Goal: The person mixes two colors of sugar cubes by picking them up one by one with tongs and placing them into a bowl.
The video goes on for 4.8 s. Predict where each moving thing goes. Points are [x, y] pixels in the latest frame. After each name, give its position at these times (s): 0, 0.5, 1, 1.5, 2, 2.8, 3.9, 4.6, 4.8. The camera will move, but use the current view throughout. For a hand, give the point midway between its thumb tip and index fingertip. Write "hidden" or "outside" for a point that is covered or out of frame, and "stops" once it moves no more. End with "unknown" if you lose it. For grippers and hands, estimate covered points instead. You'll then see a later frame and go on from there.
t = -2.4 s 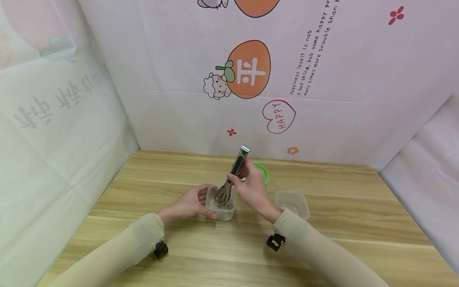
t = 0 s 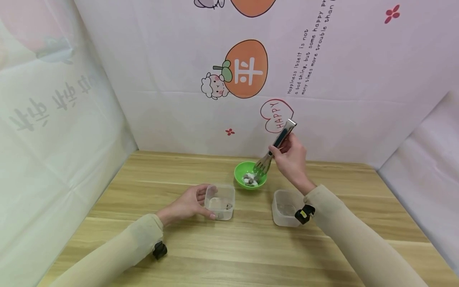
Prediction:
metal tongs with dark green grip: [275, 149] [272, 150] [255, 157] [240, 165] [230, 174] [227, 177] stops
right hand: [278, 144] [276, 145] [260, 149] [243, 158] [232, 171] stops

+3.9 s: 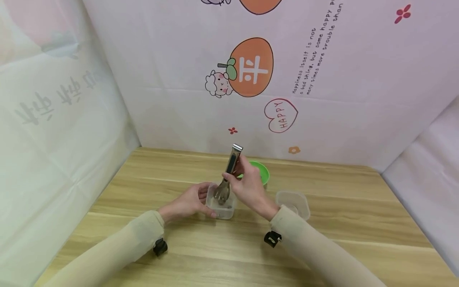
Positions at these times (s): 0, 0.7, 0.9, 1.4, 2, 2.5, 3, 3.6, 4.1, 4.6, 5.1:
metal tongs with dark green grip: [229, 174] [229, 175] [230, 175] [238, 167] [259, 154] [271, 150] [266, 152] [265, 153] [248, 161] [232, 176] [230, 179]
right hand: [230, 170] [231, 172] [231, 172] [240, 161] [263, 148] [275, 143] [270, 145] [270, 146] [252, 153] [233, 171] [230, 175]

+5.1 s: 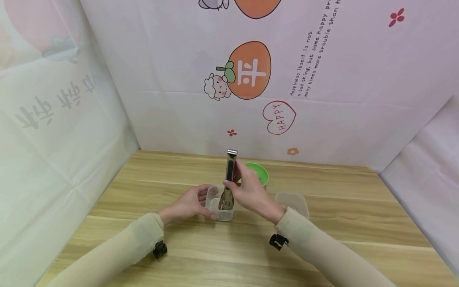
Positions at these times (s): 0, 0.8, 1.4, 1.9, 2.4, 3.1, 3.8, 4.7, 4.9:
metal tongs with dark green grip: [229, 180] [230, 176] [231, 179] [232, 177] [237, 169] [264, 148] [272, 144] [257, 157] [248, 164]
right hand: [230, 177] [232, 172] [233, 176] [234, 173] [240, 162] [268, 140] [276, 138] [261, 150] [251, 157]

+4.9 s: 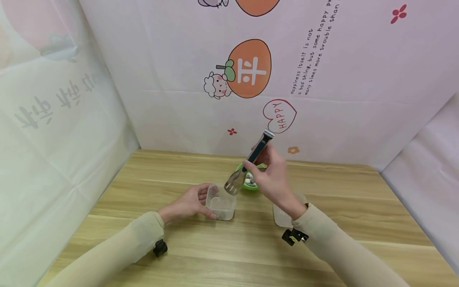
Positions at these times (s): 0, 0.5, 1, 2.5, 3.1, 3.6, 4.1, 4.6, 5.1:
metal tongs with dark green grip: [248, 163] [233, 175] [228, 180] [230, 176] [231, 176] [228, 177] [231, 174] [247, 161] [266, 148]
right hand: [252, 156] [233, 170] [228, 178] [231, 171] [233, 171] [230, 173] [233, 170] [251, 153] [270, 141]

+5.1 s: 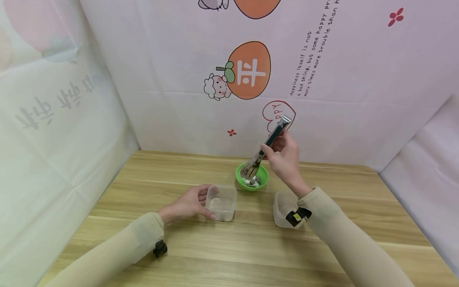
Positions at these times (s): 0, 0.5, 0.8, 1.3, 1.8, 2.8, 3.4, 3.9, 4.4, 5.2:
metal tongs with dark green grip: [265, 149] [266, 148] [265, 151] [253, 153] [234, 172] [229, 178] [231, 178] [235, 170] [255, 151] [270, 146]
right hand: [269, 142] [269, 143] [269, 144] [256, 145] [235, 166] [229, 173] [231, 174] [237, 164] [260, 142] [274, 139]

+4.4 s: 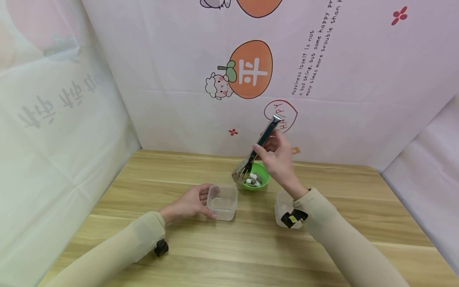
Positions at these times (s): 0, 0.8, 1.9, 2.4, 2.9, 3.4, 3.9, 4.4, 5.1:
metal tongs with dark green grip: [257, 151] [272, 146] [246, 158] [232, 175] [224, 180] [229, 178] [230, 178] [234, 175] [259, 154]
right hand: [261, 141] [275, 138] [249, 151] [232, 169] [225, 176] [230, 174] [231, 175] [235, 170] [263, 145]

